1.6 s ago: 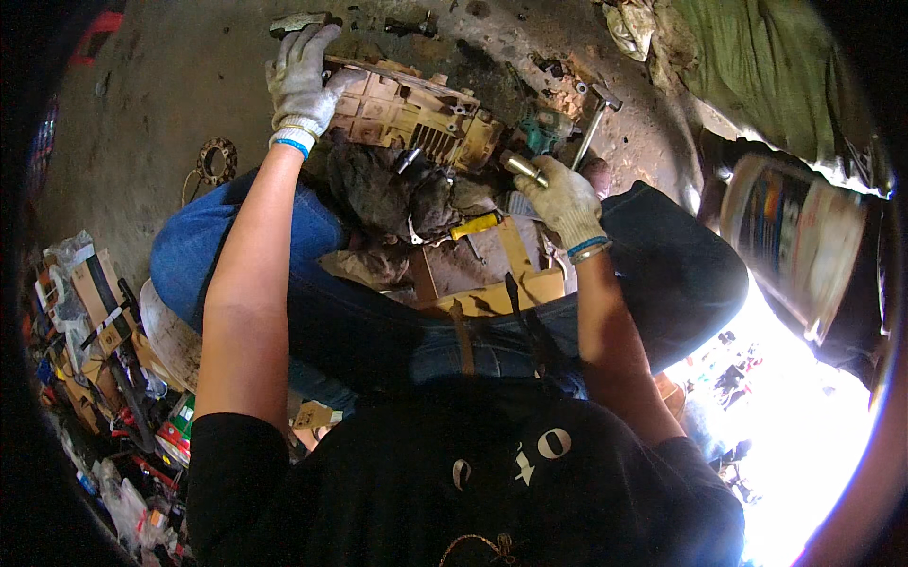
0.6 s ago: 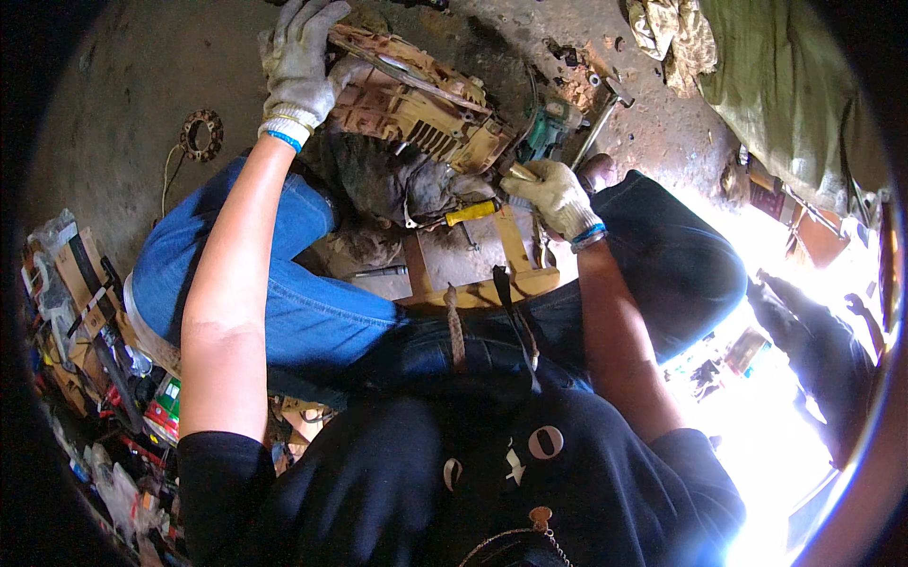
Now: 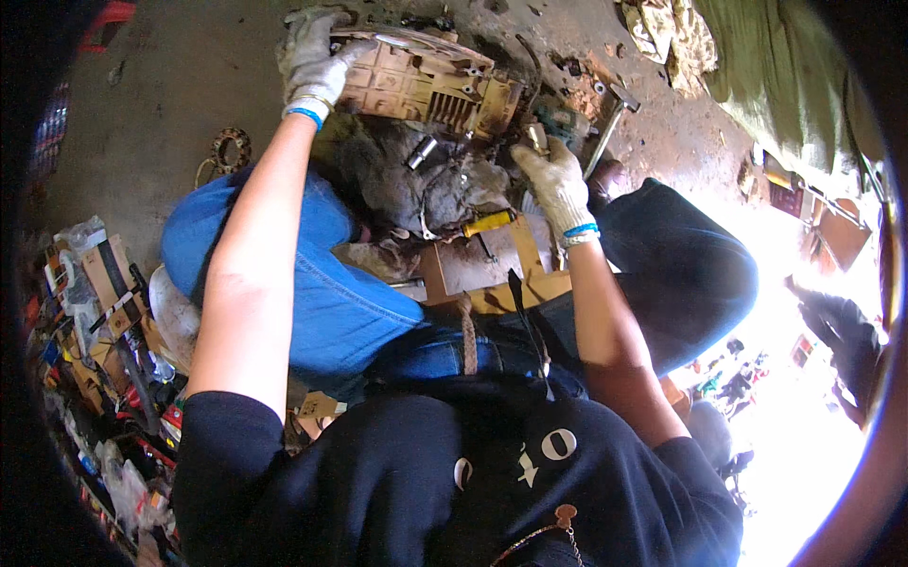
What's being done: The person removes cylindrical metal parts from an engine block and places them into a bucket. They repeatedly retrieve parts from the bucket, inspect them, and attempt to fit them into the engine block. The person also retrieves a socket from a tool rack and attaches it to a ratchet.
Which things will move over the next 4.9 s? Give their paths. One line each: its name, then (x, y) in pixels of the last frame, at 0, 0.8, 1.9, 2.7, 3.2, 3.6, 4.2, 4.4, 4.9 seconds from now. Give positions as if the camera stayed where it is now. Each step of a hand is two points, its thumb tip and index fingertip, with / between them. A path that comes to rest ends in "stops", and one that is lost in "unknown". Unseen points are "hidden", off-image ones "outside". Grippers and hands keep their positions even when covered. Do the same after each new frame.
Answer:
engine block: (423, 85) (453, 46) (467, 36) (461, 40) (435, 59) (453, 27) outside outside (443, 12)
silver deep socket: (536, 139) (549, 45) (169, 68) hidden hidden hidden hidden hidden hidden
left hand: (362, 45)/(342, 15) (374, 9)/outside (414, 8)/outside (432, 16)/(442, 6) (239, 94)/(248, 88) (242, 285)/(246, 283) (271, 277)/(274, 277) (275, 282)/(273, 286) (223, 305)/(210, 298)
right hand: (520, 149)/(533, 145) (527, 62)/(555, 33) (184, 114)/(184, 57) (407, 79)/(440, 10) (451, 21)/outside (478, 1)/outside outside outside outside

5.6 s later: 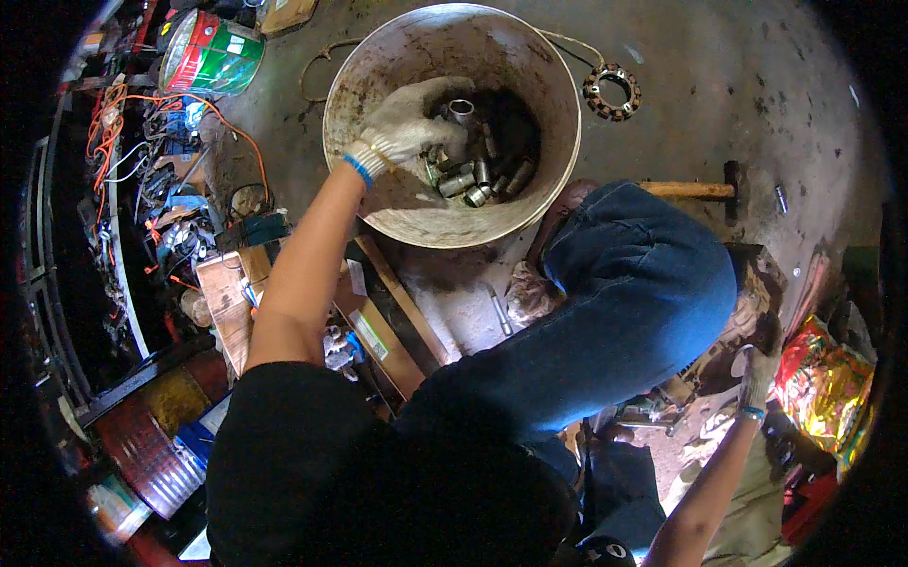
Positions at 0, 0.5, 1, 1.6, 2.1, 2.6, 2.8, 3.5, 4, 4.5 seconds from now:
engine block: (745, 312) (762, 306) (769, 287) (765, 288) (766, 287) (763, 284) (765, 282) (764, 291) (755, 299) (760, 290)
dull metal socket: (460, 112) (445, 96) (609, 54) hidden hidden hidden hidden (507, 110) hidden hidden
left hand: (460, 135)/(468, 83) (454, 116)/(453, 94) (506, 10)/outside (505, 97)/(497, 111) (499, 187)/(495, 185) (510, 189)/(506, 185) (513, 195)/(507, 188) (506, 95)/(516, 70) (512, 172)/(494, 156) (501, 186)/(493, 183)
right hand: (749, 348)/(771, 312) (759, 348)/(779, 316) (768, 338)/(783, 305) (771, 341)/(780, 306) (770, 346)/(785, 315) (770, 344)/(782, 311) (770, 344)/(783, 311) (770, 335)/(787, 308) (770, 328)/(786, 313) (773, 333)/(788, 319)

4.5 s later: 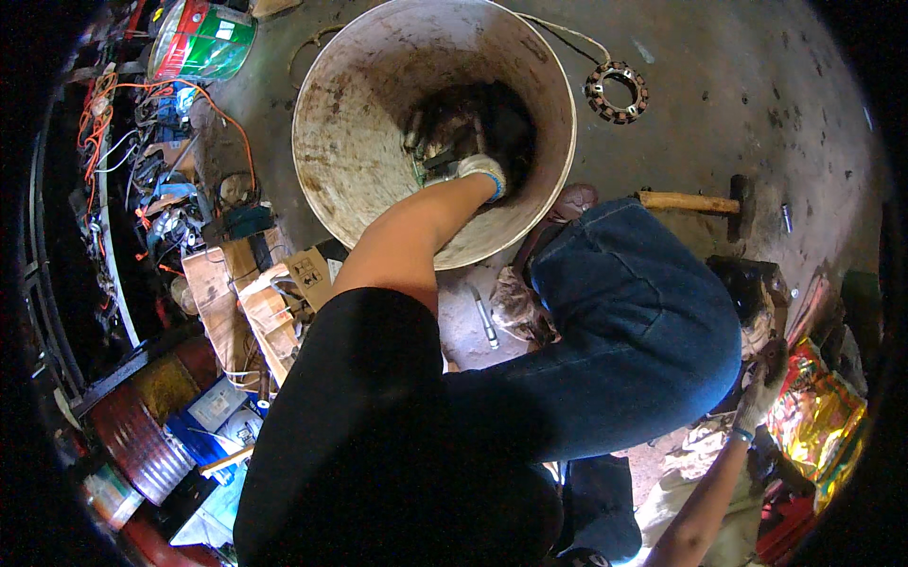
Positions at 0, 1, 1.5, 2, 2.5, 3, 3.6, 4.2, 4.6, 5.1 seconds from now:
engine block: (756, 312) (761, 307) (761, 315) (749, 324) (708, 323) (706, 290) (741, 303) (730, 370) stops
silver deep socket: hidden hidden hidden hidden hidden hidden hidden (654, 442) (669, 489) (686, 509)
steel deep socket: hidden hidden hidden (503, 83) (724, 384) (701, 359) (700, 365) (681, 336) (714, 367) (750, 410)
dull metal socket: hidden hidden hidden (464, 112) (735, 393) (709, 371) (692, 378) hidden hidden hidden
left hand: (493, 184)/(485, 179) (482, 189)/(483, 184) (478, 188)/(476, 186) (471, 71)/(484, 69) (755, 380)/(752, 377) (731, 366)/(730, 360) (718, 388)/(718, 372) (702, 358)/(708, 343) (733, 391)/(730, 372) (757, 434)/(762, 419)
right hand: (765, 358)/(782, 345) (765, 357)/(782, 345) (765, 358)/(785, 344) (762, 352)/(781, 342) (752, 343)/(777, 332) (748, 381)/(769, 370) (706, 400)/(726, 387) (647, 446)/(650, 436) (661, 493)/(673, 476) (680, 505)/(682, 498)

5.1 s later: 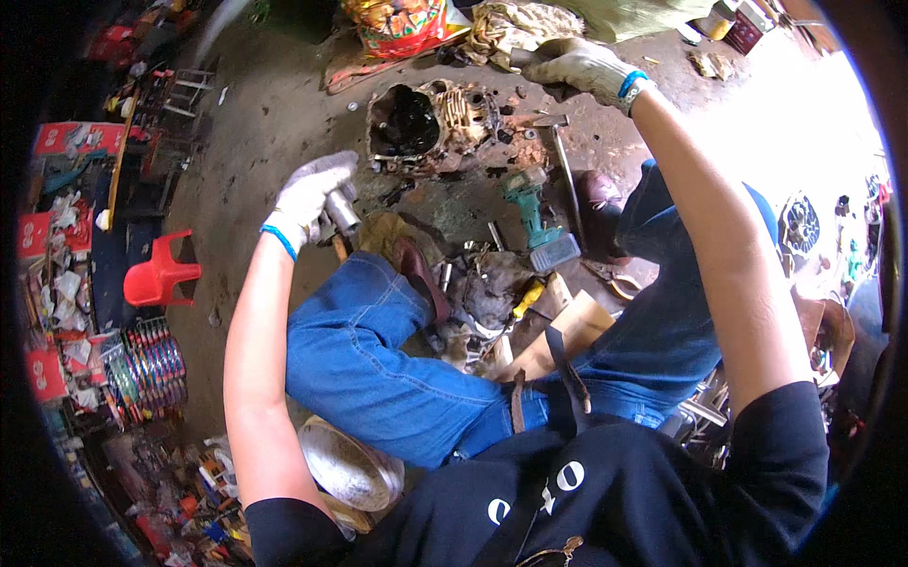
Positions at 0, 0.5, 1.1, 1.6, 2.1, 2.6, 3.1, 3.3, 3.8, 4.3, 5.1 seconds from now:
engine block: (430, 123) (430, 123) (432, 123) (430, 137) (428, 138) (425, 138) (427, 138) (429, 135) (434, 102) (431, 131) (430, 136)
silver deep socket: (525, 58) (540, 102) (512, 98) (511, 125) (503, 125) (502, 131) (506, 131) (508, 130) (533, 155) stops
steel deep socket: (342, 213) hidden hidden hidden hidden hidden hidden hidden (472, 139) (509, 128) (503, 127)
left hand: (347, 170)/(352, 157) (422, 170)/(427, 153) (435, 180)/(427, 169) (413, 200)/(408, 187) (409, 200)/(407, 187) (410, 202)/(405, 187) (411, 203)/(409, 186) (413, 198)/(411, 183) (472, 118)/(477, 117) (441, 180)/(420, 139) (455, 194)/(421, 159)
right hand: (528, 75)/(535, 67) (547, 113)/(551, 97) (515, 104)/(515, 95) (510, 132)/(515, 123) (502, 124)/(510, 136) (510, 140)/(509, 133) (512, 138)/(509, 132) (513, 144)/(516, 139) (472, 149)/(479, 140) (515, 135)/(519, 123) (512, 135)/(510, 128)

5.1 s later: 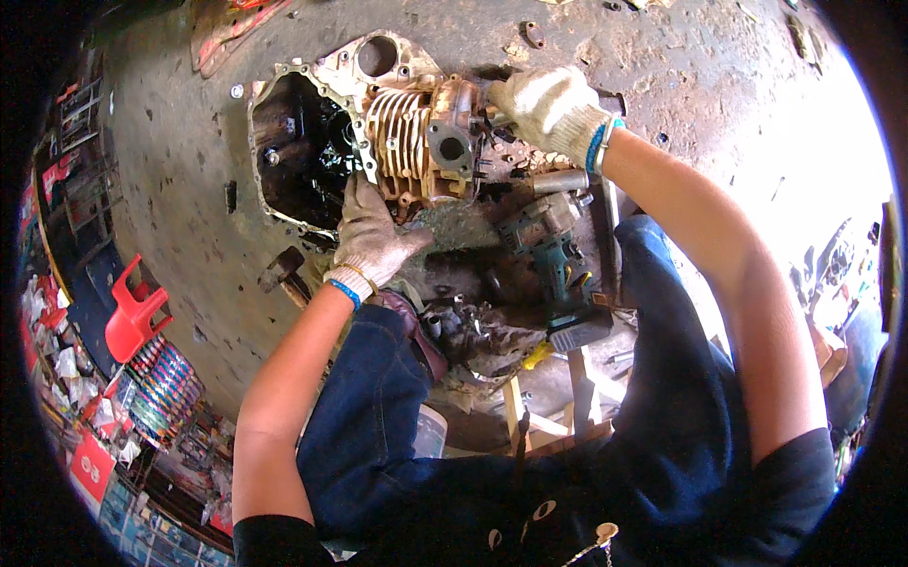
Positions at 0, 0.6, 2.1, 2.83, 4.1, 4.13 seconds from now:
steel deep socket: (497, 99) (501, 115) (490, 97) (514, 106) (496, 109) (495, 109)
right hand: (515, 117)/(511, 100) (515, 126)/(513, 103) (525, 116)/(517, 102) (518, 121)/(503, 90) (496, 126)/(497, 92) (497, 127)/(498, 94)

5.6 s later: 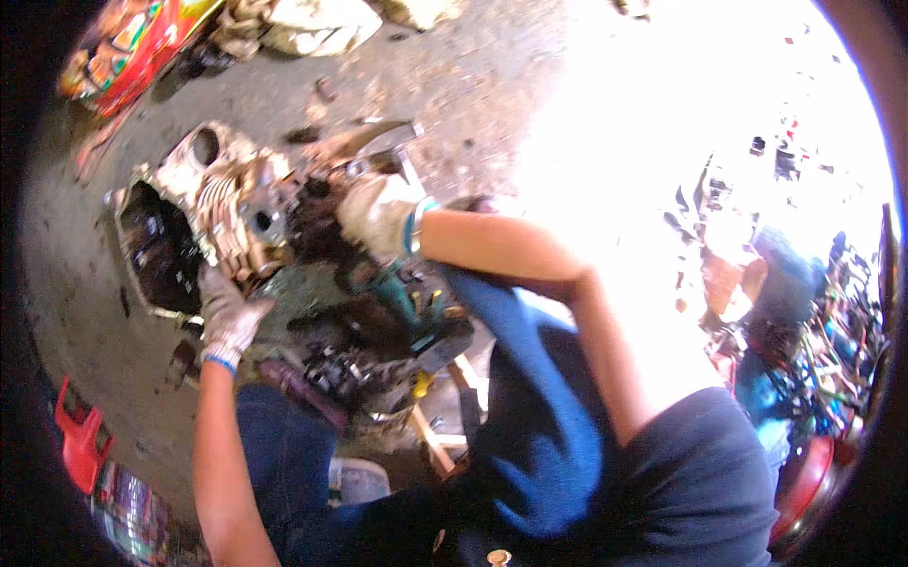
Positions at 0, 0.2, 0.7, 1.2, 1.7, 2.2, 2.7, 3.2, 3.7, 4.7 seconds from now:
engine block: (199, 227) (205, 223) (202, 218) (214, 218) (214, 216) (151, 387) stops
silver deep socket: hidden hidden hidden hidden (343, 198) outside outside outside outside outside
steel deep socket: hidden hidden hidden (368, 200) (360, 217) (265, 513) outside outside (315, 547) hidden
left hand: (269, 304)/(214, 264) (265, 301)/(209, 261) (267, 293)/(216, 257) (276, 287)/(216, 248) (278, 286)/(213, 248) (193, 515)/(255, 478) outside/(328, 566) outside/(268, 546) (298, 565)/(227, 489) (322, 547)/(239, 514)
right hand: (370, 226)/(365, 218) (365, 226)/(367, 221) (359, 226)/(352, 218) (404, 204)/(399, 192) (379, 235)/(362, 200) outside/(221, 511) outside outside/(231, 539) outside outside/(224, 553)

